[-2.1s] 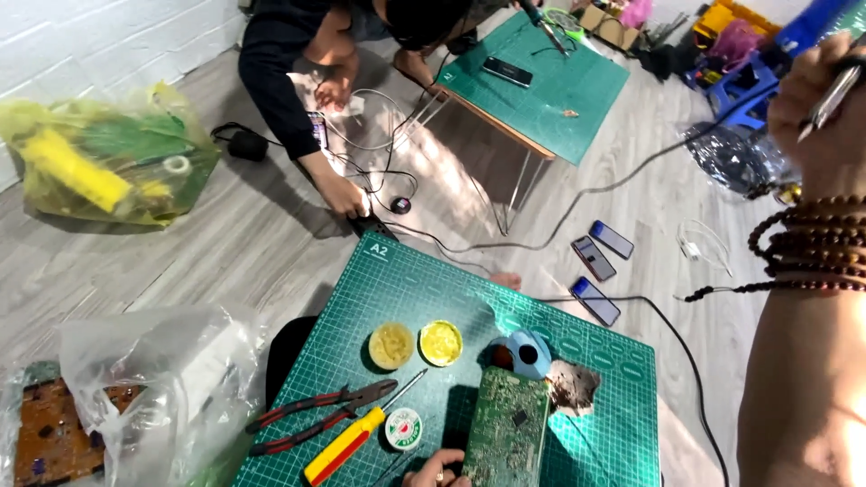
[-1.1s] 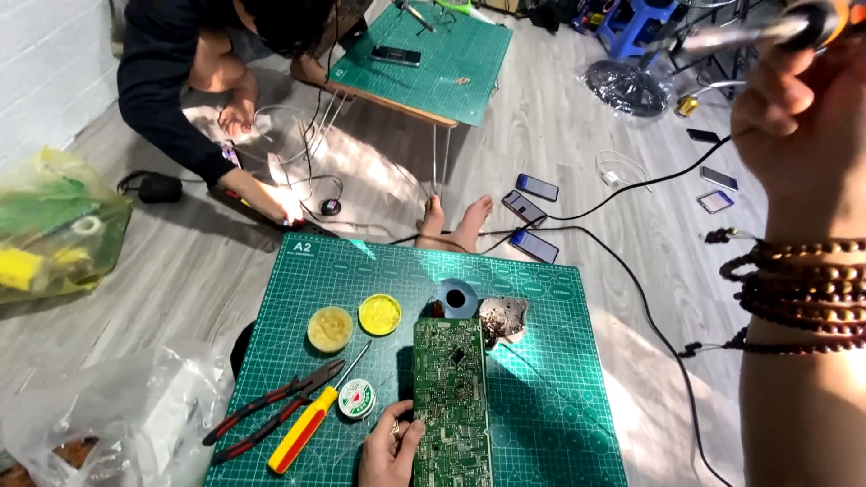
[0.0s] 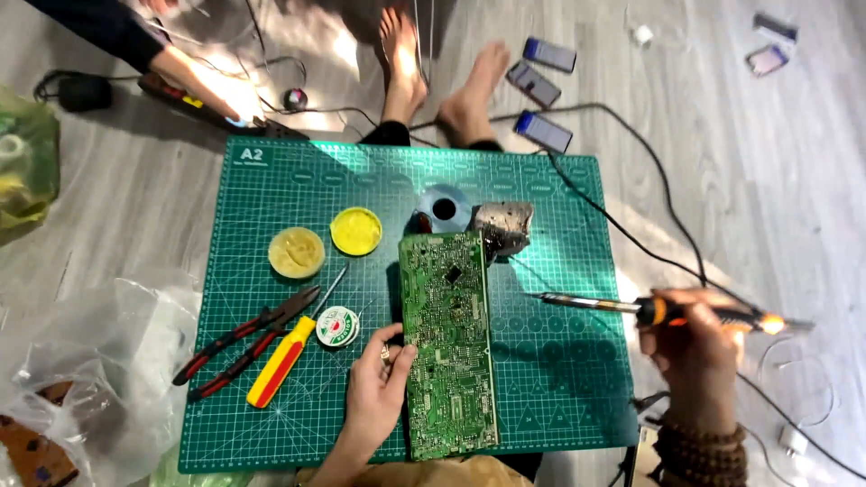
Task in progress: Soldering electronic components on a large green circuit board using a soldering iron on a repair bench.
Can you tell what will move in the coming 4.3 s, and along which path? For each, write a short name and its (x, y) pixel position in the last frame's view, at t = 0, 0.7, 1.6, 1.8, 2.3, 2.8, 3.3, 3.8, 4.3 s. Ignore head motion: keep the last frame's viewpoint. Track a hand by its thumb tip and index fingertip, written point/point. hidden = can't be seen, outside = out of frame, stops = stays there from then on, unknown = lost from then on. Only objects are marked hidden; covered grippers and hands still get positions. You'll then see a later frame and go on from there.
black and orange soldering iron: (655, 311) (590, 384) stops
large green circuit board: (448, 341) (459, 356) stops
left hand: (413, 353)/(406, 327) (428, 371)/(422, 342) stops
right hand: (694, 308)/(667, 294) (615, 383)/(592, 370) (610, 384)/(590, 380) stops

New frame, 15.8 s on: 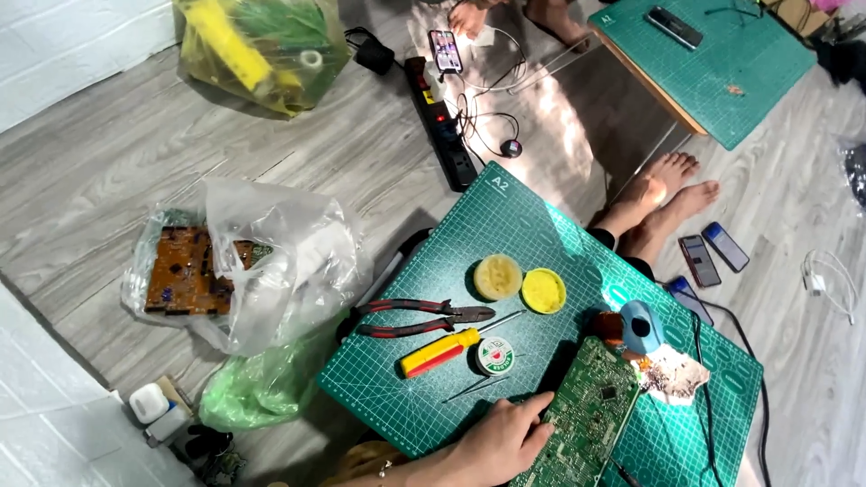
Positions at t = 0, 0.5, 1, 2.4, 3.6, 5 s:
left hand: (550, 430)/(553, 401) (549, 424)/(552, 389) (551, 429)/(554, 395) (559, 423)/(557, 391) (555, 413)/(553, 384) (553, 413)/(551, 384)

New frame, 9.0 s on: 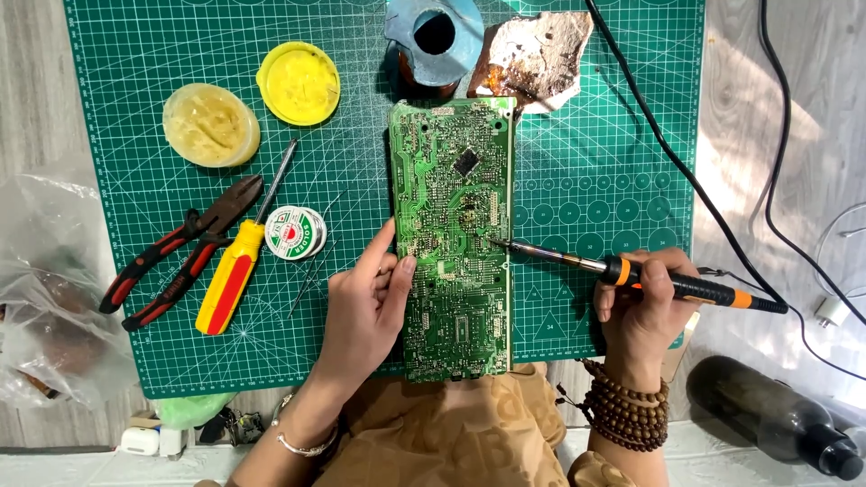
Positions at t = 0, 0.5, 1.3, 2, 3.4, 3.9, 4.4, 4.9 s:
black and orange soldering iron: (624, 272) (624, 270) (623, 268) (625, 268) hidden hidden (627, 248) (626, 291)
large green circuit board: (453, 238) (454, 238) (452, 237) (452, 236) (432, 294) (434, 284) (438, 301) (456, 280)
left hand: (406, 258)/(395, 217) (406, 257)/(397, 216) (406, 256)/(395, 218) (406, 256)/(395, 216) (399, 308)/(378, 250) (410, 311)/(389, 248) (406, 309)/(381, 245) (420, 292)/(395, 233)

